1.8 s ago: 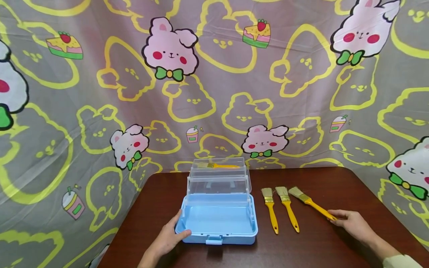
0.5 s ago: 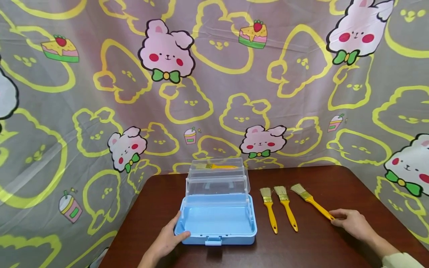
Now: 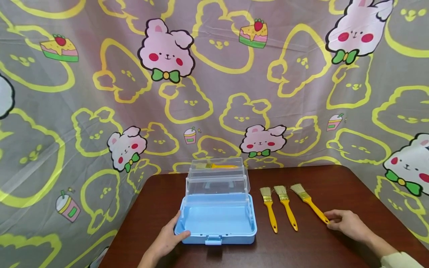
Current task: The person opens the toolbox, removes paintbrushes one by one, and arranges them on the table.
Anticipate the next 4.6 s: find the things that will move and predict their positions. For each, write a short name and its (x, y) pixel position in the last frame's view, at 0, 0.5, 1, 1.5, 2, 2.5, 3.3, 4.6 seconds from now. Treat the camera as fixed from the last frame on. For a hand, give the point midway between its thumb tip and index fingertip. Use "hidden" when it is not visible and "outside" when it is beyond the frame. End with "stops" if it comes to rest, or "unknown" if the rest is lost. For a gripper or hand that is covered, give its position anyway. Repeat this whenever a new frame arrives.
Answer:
yellow-handled paintbrush: (310, 203) (310, 208) (307, 208) (302, 209) (304, 209) (300, 203) stops
right hand: (325, 222) (324, 223) (320, 224) (316, 227) (315, 228) (312, 218) (280, 187) (242, 167)

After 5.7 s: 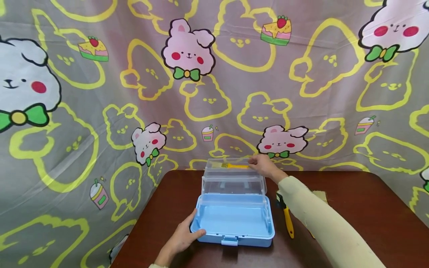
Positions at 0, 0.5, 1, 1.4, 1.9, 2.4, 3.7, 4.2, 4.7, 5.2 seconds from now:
right hand: (248, 165) (247, 167) (246, 169) (248, 168) (248, 167) (246, 167) (238, 169) (238, 168) (242, 165) (249, 165)

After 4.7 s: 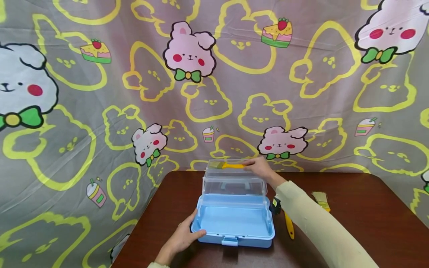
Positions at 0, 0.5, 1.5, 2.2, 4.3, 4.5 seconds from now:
yellow-handled paintbrush: (231, 166) (234, 167) (267, 166) (317, 179) hidden (359, 214)
right hand: (243, 166) (250, 166) (291, 169) (348, 188) unknown

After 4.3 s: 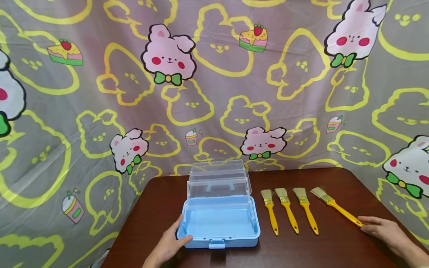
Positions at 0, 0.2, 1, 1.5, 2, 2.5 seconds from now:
yellow-handled paintbrush: hidden (334, 206) (330, 209) (328, 209) stops

